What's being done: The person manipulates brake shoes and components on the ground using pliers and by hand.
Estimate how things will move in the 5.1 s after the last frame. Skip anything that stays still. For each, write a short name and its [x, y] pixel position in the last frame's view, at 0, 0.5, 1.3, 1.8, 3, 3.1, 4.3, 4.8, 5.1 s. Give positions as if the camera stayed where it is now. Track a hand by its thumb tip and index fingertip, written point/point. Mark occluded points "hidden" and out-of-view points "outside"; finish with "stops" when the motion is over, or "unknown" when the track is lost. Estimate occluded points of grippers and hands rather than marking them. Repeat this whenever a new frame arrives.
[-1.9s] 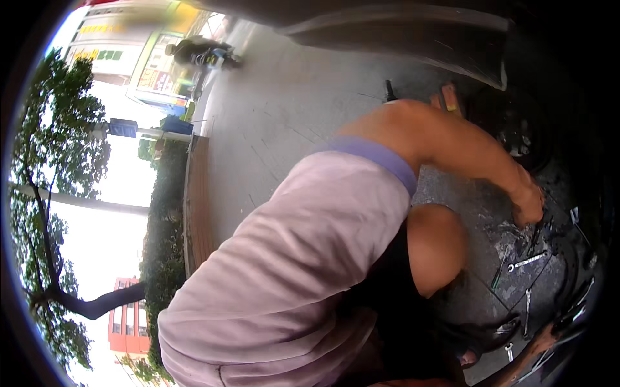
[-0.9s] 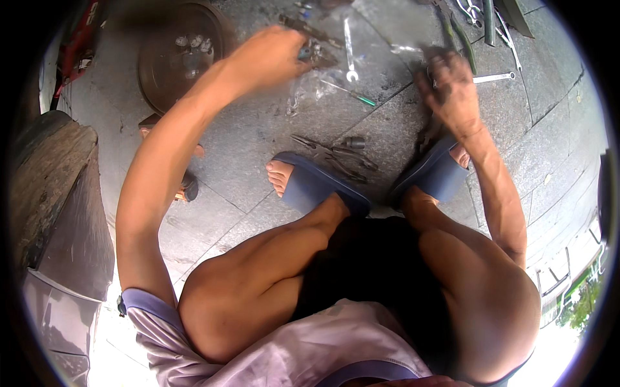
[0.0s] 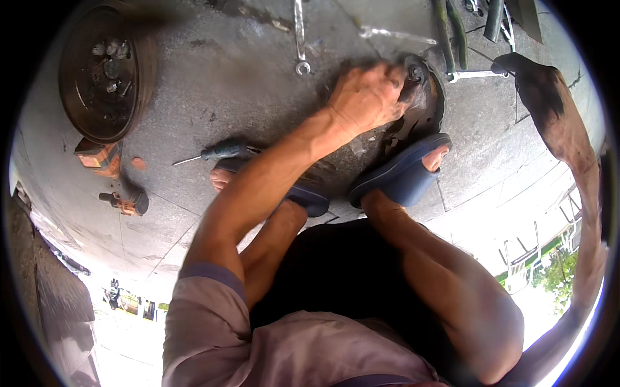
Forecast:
thin green-handled screwdriver: [489, 59] [461, 60] [447, 68] [439, 73] [431, 79] stops
curved brake shoe with lever: [422, 106] [422, 106] [422, 106] [419, 97] [423, 87] stops
left hand: [412, 103]/[404, 84] [372, 129]/[377, 115] [383, 87]/[389, 64] [396, 90]/[390, 74] [379, 85]/[395, 66] [379, 84]/[395, 66] [389, 77]/[398, 70] [391, 77]/[399, 71] [388, 82]/[400, 70]
right hand: [523, 81]/[511, 61] [475, 78]/[463, 64] [462, 87]/[454, 73] [459, 92]/[453, 79] [458, 107]/[442, 87] [458, 105]/[442, 86] [451, 83]/[446, 83] [450, 89]/[446, 90] [449, 89]/[444, 88]

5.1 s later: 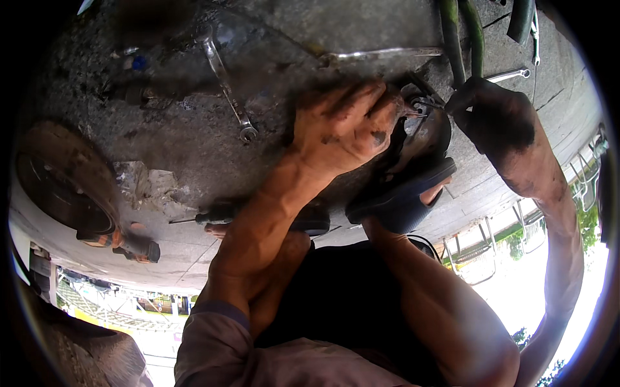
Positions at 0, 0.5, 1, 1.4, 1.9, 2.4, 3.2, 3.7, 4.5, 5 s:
green-handled pliers: [460, 31] [460, 31] [460, 31] [460, 31] [460, 31] [460, 31] outside [560, 181] [523, 170] [536, 215]
thin green-handled screwdriver: [438, 106] [442, 111] [439, 105] [436, 100] [453, 130] [481, 134] [516, 141] [514, 140] [507, 157] [487, 174]
curved brake shoe with lever: [424, 131] [426, 133] [417, 136] [417, 142] [412, 129] [406, 113] stops
left hand: [381, 110]/[396, 95] [387, 110]/[393, 108] [383, 104]/[390, 107] [383, 103]/[395, 86] [446, 129]/[460, 99] [493, 148]/[506, 136] [485, 143]/[506, 120] [483, 130]/[502, 119] [479, 157]/[499, 135] [466, 165]/[484, 153]
right hand: [463, 119]/[456, 116] [469, 122]/[459, 116] [455, 155]/[446, 117] [467, 126]/[447, 96] [489, 98]/[469, 49] [537, 89]/[494, 2] [481, 33]/[487, 6] [511, 191]/[553, 165] [486, 186]/[536, 168] [479, 198]/[524, 193]

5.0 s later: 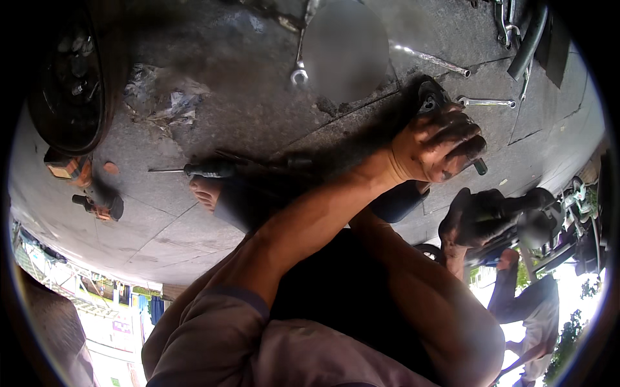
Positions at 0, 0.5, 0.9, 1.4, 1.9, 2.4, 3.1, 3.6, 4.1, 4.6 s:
green-handled pliers: [513, 208] [498, 239] [494, 232] [479, 180] [494, 168] [489, 119] [491, 103] stops
thin green-handled screwdriver: [479, 164] [472, 165] [472, 166] [470, 166] [474, 170] [474, 171] [464, 142] [457, 124] [451, 133] [453, 135]
curved brake shoe with lever: [430, 100] [430, 100] [430, 100] [430, 100] [430, 100] [430, 100] [430, 100] [433, 128] [435, 125] [438, 123]
left hand: [462, 157]/[478, 146] [460, 172]/[472, 149] [458, 163]/[472, 147] [459, 161]/[473, 149] [462, 161]/[469, 152] [463, 159]/[472, 152] [426, 114]/[422, 89] [406, 111]/[407, 86] [421, 113]/[418, 81] [417, 101]/[419, 83]
right hand: [463, 196]/[503, 190] [450, 192]/[472, 194] [446, 191]/[471, 194] [447, 177]/[494, 178] [456, 174]/[501, 167] [493, 137]/[513, 125] [462, 132]/[465, 108] [470, 144]/[468, 135] [460, 150]/[461, 141] [458, 152]/[458, 139]

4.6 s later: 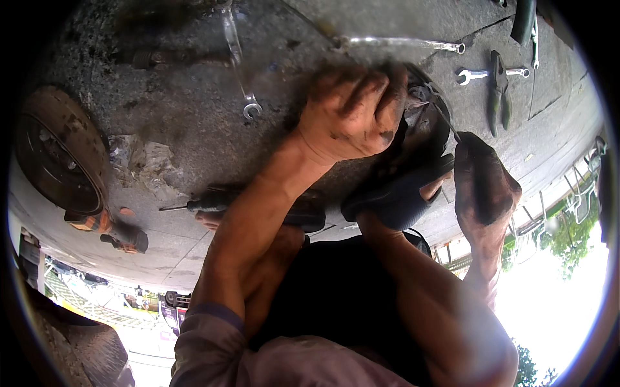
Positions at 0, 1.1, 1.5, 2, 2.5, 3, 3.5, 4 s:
thin green-handled screwdriver: [453, 131] [442, 94] [457, 92] [440, 91] [447, 89] [445, 90] [443, 93] [429, 89]
left hand: [403, 95]/[399, 73] [396, 96]/[398, 75] [406, 89]/[408, 72] [412, 90]/[408, 71] [395, 92]/[413, 76] [398, 89]/[413, 76] [401, 102]/[412, 90] [397, 104]/[407, 75]
right hand: [462, 151]/[460, 134] [470, 112]/[462, 99] [483, 117]/[469, 93] [496, 120]/[475, 91] [503, 115]/[465, 84] [506, 124]/[466, 86] [496, 117]/[460, 91] [466, 139]/[453, 111]

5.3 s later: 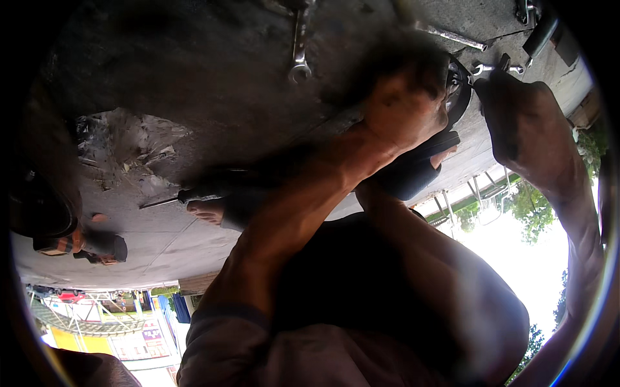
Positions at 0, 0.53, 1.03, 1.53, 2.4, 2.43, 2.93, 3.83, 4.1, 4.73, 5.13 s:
green-handled pliers: [504, 65] [504, 65] [504, 65] [504, 65] [504, 65] [504, 65] [504, 65] [504, 65] [497, 83] [489, 187] [476, 182]
thin green-handled screwdriver: [470, 82] [469, 90] [460, 71] [471, 59] [488, 40] stops
curved brake shoe with lever: [457, 102] [454, 100] [443, 102] [434, 99] [426, 103] [426, 103] [429, 99] [424, 92] [424, 91] [432, 105] [436, 89]
left hand: [438, 94]/[439, 86] [438, 95]/[446, 63] [438, 79]/[441, 55] [425, 76]/[436, 44] [418, 70]/[452, 62] [417, 71]/[453, 64] [420, 59]/[442, 74] [415, 55]/[422, 54] [411, 58]/[421, 57] [419, 73]/[426, 67] [466, 135]/[432, 135]
right hand: [497, 118]/[489, 101] [487, 123]/[487, 117] [495, 108]/[483, 80] [489, 98]/[481, 80] [460, 111]/[455, 95] [459, 109]/[454, 94] [476, 99]/[470, 85] [485, 70]/[514, 58] [470, 83]/[501, 72] [469, 197]/[453, 166] [459, 208]/[431, 168]

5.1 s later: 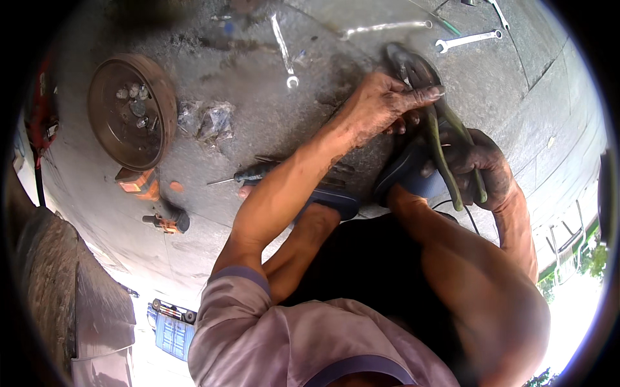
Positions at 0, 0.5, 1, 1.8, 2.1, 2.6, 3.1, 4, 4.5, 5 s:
green-handled pliers: [441, 121] [443, 115] [440, 109] [455, 111] [451, 110] [492, 119] [532, 107] [475, 15] [570, 86] [536, 49]
curved brake shoe with lever: [412, 77] [412, 77] [412, 77] [412, 77] [412, 77] [412, 77] [412, 77] [412, 77] [431, 114] [421, 115]
left hand: [438, 98]/[419, 114] [440, 81]/[446, 91] [440, 84]/[446, 97] [465, 101]/[463, 121] [467, 122]/[463, 147] [500, 122]/[495, 160] [539, 136]/[531, 146] [510, 65]/[511, 105] [426, 112]/[455, 97] [430, 102]/[447, 94]
right hand: [455, 171]/[426, 145] [472, 161]/[438, 135] [472, 160]/[438, 142] [481, 140]/[470, 151] [496, 149]/[483, 164] [554, 145]/[563, 113] [481, 229]/[596, 156] unknown

